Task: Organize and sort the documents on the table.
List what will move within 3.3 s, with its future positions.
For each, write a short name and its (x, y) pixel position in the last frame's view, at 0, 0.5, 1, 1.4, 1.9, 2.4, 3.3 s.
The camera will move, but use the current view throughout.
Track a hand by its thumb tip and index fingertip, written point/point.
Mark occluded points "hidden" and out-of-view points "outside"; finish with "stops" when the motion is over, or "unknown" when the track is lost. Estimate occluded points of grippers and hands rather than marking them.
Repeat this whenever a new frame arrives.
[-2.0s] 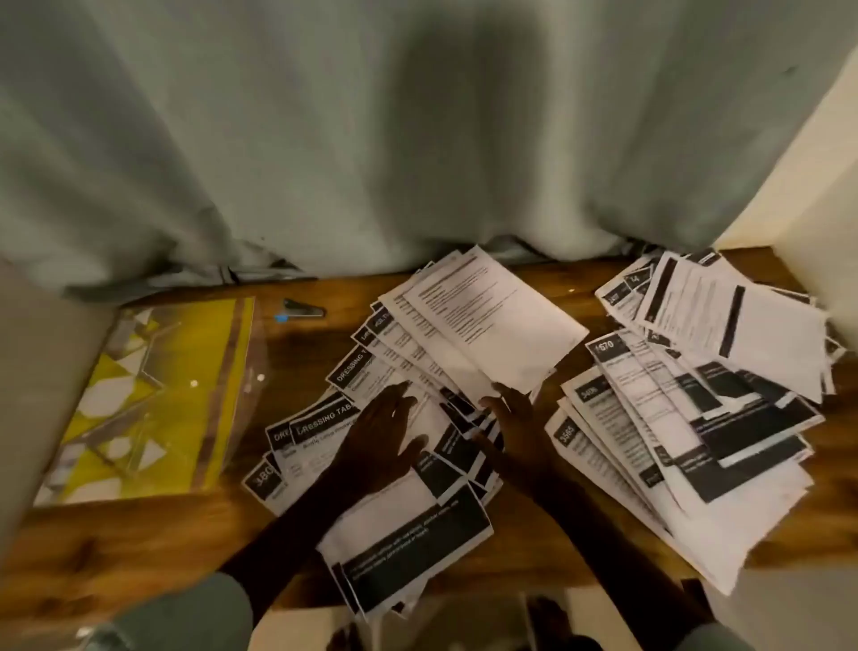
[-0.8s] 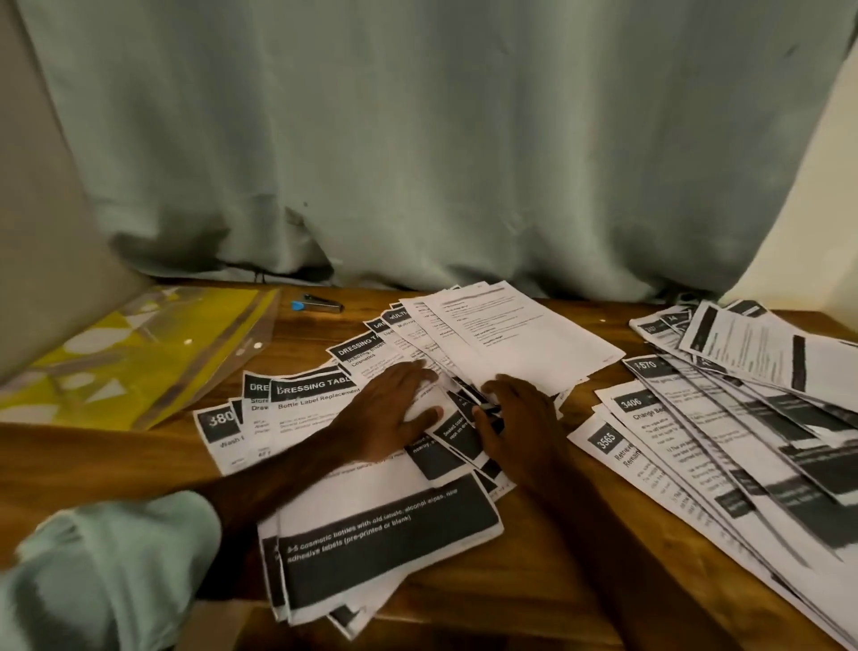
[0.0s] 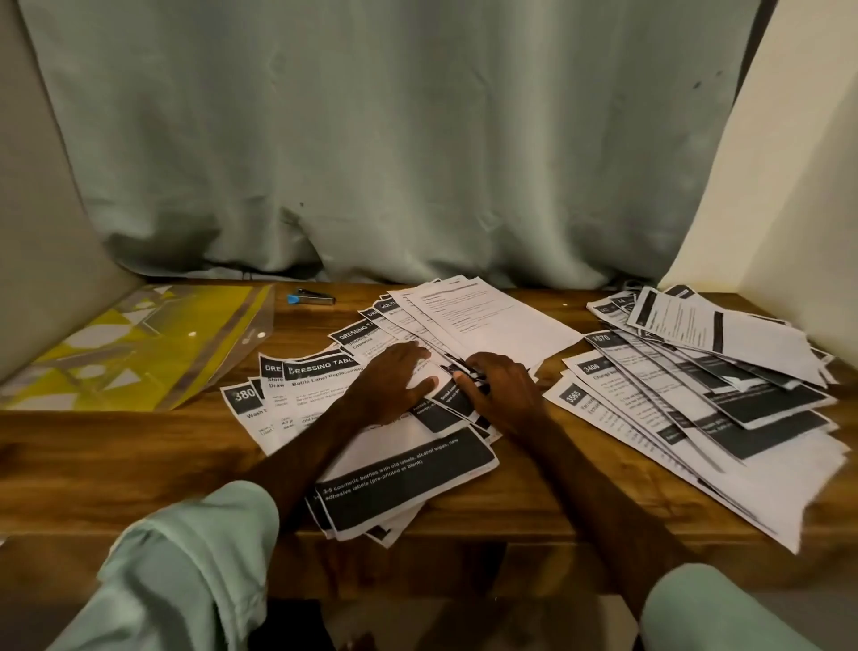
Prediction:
white printed text sheets: (499, 322) (499, 322) (484, 329) (479, 344) (466, 294) (447, 291) (434, 285)
left hand: (434, 380)/(426, 354) (436, 380)/(428, 351) (440, 320)/(430, 325) (440, 322)/(422, 309) (410, 282)/(386, 276) (394, 276)/(394, 267) (383, 267)/(385, 257)
right hand: (453, 374)/(467, 362) (470, 358)/(471, 350) (488, 324)/(515, 316) (511, 317)/(527, 308) (519, 279)/(516, 280) (502, 285)/(502, 282) (483, 301)/(480, 293)

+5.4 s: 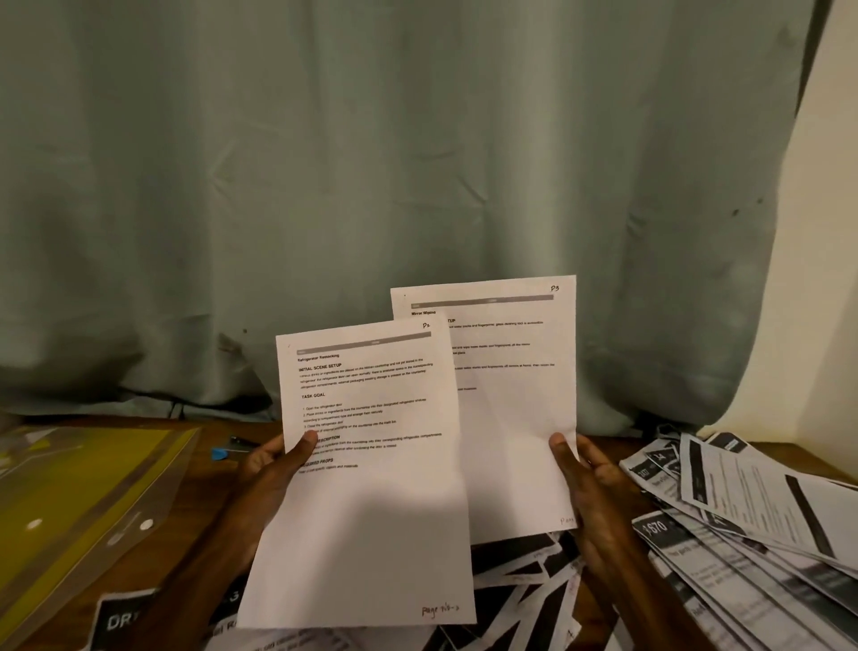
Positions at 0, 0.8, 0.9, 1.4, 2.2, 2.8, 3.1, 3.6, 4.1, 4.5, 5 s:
white printed text sheets: (369, 463) (327, 453) (319, 449) (341, 470) (326, 441) (334, 447) (337, 449) (333, 439) (354, 447) (389, 430) (508, 601)
Multi-Room sheet bundle: hidden (457, 496) (457, 496) (475, 501) (546, 453) (558, 465) (557, 461) (525, 430) (501, 454) (512, 476) (489, 482)
left hand: (316, 439)/(319, 427) (275, 423)/(283, 417) (269, 419)/(278, 415) (289, 432)/(297, 424) (269, 421)/(285, 416) (280, 425)/(293, 421) (281, 425)/(292, 420) (279, 426)/(295, 421) (294, 426)/(306, 425) (340, 403)/(348, 403) (443, 556)/(436, 534)
right hand: (555, 438)/(555, 429) (481, 466)/(469, 475) (492, 481)/(496, 475) (483, 522)/(503, 498) (615, 454)/(626, 455) (640, 464)/(648, 462) (640, 461)/(645, 461) (598, 473)/(602, 483) (563, 475)/(565, 476) (525, 487)/(526, 479) (633, 518)/(577, 536)

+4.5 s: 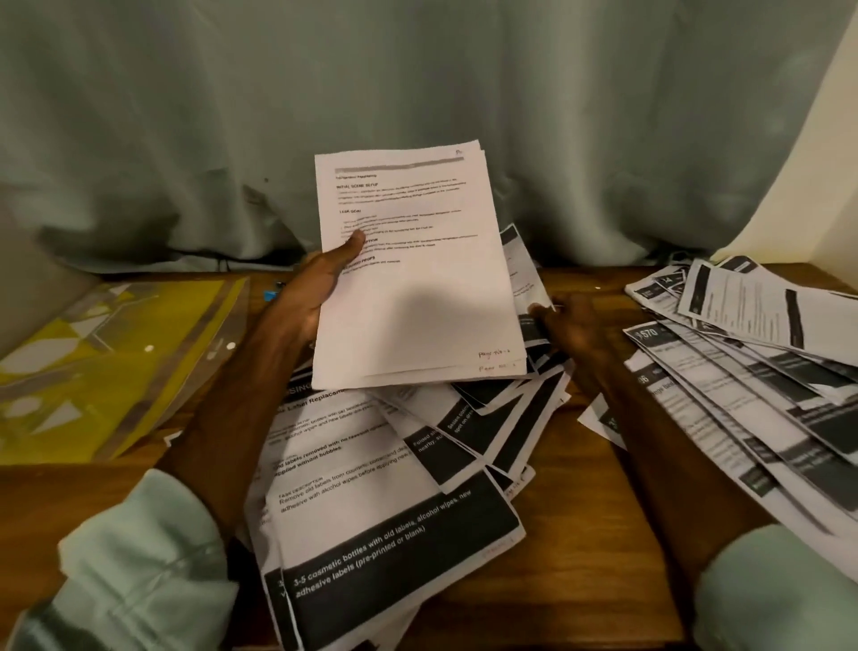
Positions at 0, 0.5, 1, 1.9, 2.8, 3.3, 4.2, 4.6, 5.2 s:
white printed text sheets: (413, 266) (524, 395) (541, 477) (537, 401) stops
Multi-Room sheet bundle: (523, 295) (501, 295) (469, 294) (462, 313) (446, 315) (433, 263) (426, 272) (462, 259) (441, 259)
left hand: (367, 237)/(374, 240) (462, 342)/(457, 332) (421, 406)/(428, 400) (413, 343)/(386, 311) (408, 324)/(397, 304) (389, 320)/(383, 275) (325, 267)/(338, 271) (309, 265)/(319, 262) (294, 259)/(305, 251)
right hand: (534, 305)/(537, 300) (615, 301)/(569, 322) (579, 431)/(577, 405) (517, 359)/(518, 348) (500, 334)/(515, 309) (477, 291)/(496, 290) (485, 292)/(483, 286) (513, 288)/(514, 286) (500, 282)/(497, 280)

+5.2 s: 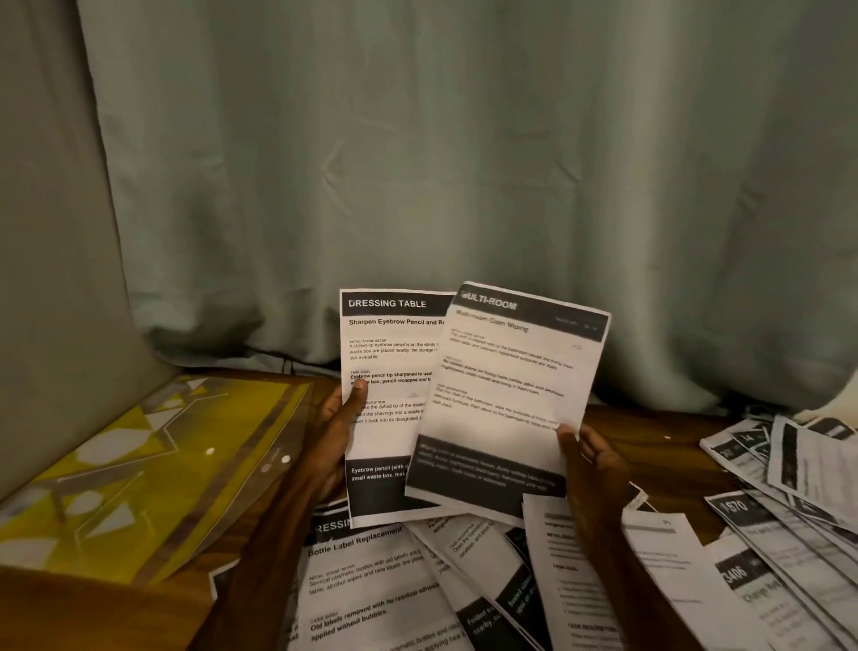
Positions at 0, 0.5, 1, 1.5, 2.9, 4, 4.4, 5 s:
Multi-Room sheet bundle: (507, 400) (434, 424) (389, 398) (397, 406) (426, 419) (400, 405) (400, 398) (400, 392)
Living Room sheet: hidden hidden hidden hidden (579, 456) (544, 412) (570, 347) (655, 474)
left hand: (366, 388)/(377, 379) (387, 405)/(382, 393) (340, 398)/(335, 382) (350, 401)/(346, 383) (377, 398)/(375, 394) (353, 393)/(347, 386) (354, 389)/(350, 383) (356, 388)/(354, 383)
right hand: (567, 430)/(563, 426) (527, 425)/(519, 440) (561, 473)/(591, 464) (601, 465)/(604, 473) (517, 428)/(519, 411) (581, 438)/(587, 447) (630, 387)/(633, 389) (738, 484)/(743, 480)

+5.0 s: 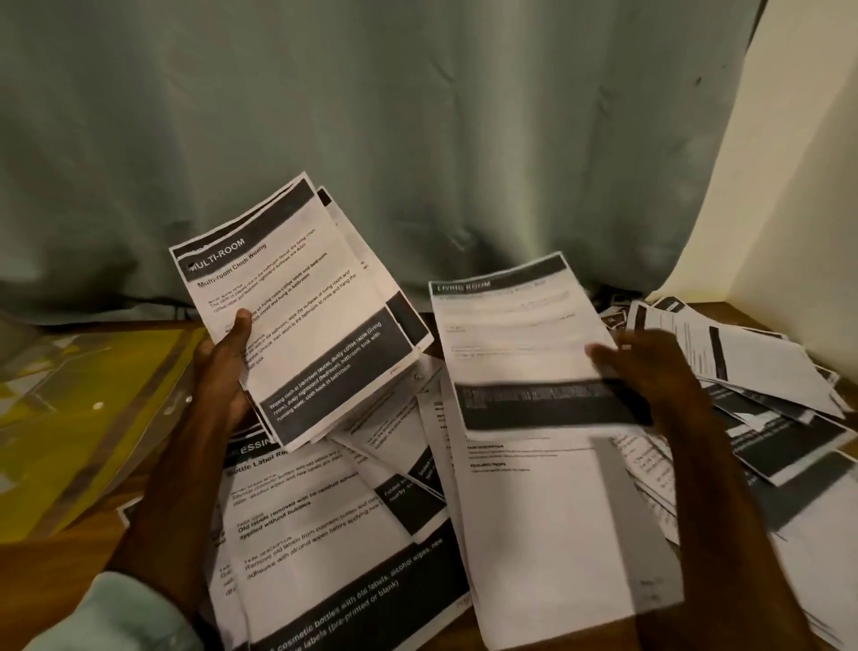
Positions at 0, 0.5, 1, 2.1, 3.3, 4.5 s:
Multi-Room sheet bundle: (298, 311) (319, 327) (389, 349) (441, 326) (498, 349) (498, 349)
Living Room sheet: (530, 349) (525, 467) (508, 483) stops
stamped Dressing Table sheet bundle: (395, 430) (395, 430) hidden (383, 411) (377, 407) (315, 388)
Dressing Table bottle label sheet: (328, 530) (328, 530) (328, 530) (328, 530) (328, 530) (243, 528)
left hand: (252, 315)/(251, 313) (269, 318)/(273, 316) (341, 327)/(340, 329) (363, 397)/(316, 365) (343, 392)/(332, 385) (256, 351)/(247, 328)
right hand: (589, 344)/(594, 343) (567, 466)/(596, 437) (451, 356)/(452, 344) (473, 326)/(473, 308) (415, 404)/(415, 399) (373, 353)/(384, 335)

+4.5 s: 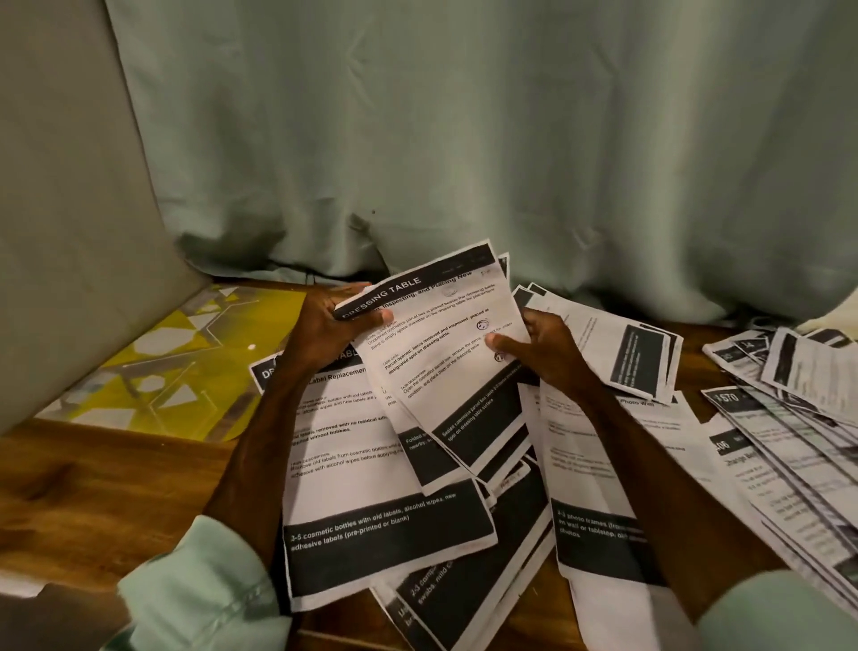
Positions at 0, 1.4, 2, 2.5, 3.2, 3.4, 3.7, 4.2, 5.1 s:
stamped Dressing Table sheet bundle: (440, 360) (497, 336) (485, 331) (491, 326) (497, 324) (498, 325) (497, 326) (500, 329) (505, 333)
left hand: (391, 318)/(384, 296) (430, 331)/(445, 328) (431, 342)/(425, 326) (440, 344)/(429, 327) (437, 342)/(429, 326) (437, 343)/(427, 326) (438, 343)/(427, 325) (442, 344)/(429, 327) (444, 347)/(429, 326)
right hand: (491, 337)/(501, 322) (546, 342)/(549, 333) (553, 359)/(552, 344) (560, 362)/(561, 346) (564, 360)/(562, 349) (564, 361)/(562, 350) (566, 361)/(562, 349) (567, 360)/(565, 351) (574, 361)/(567, 353)

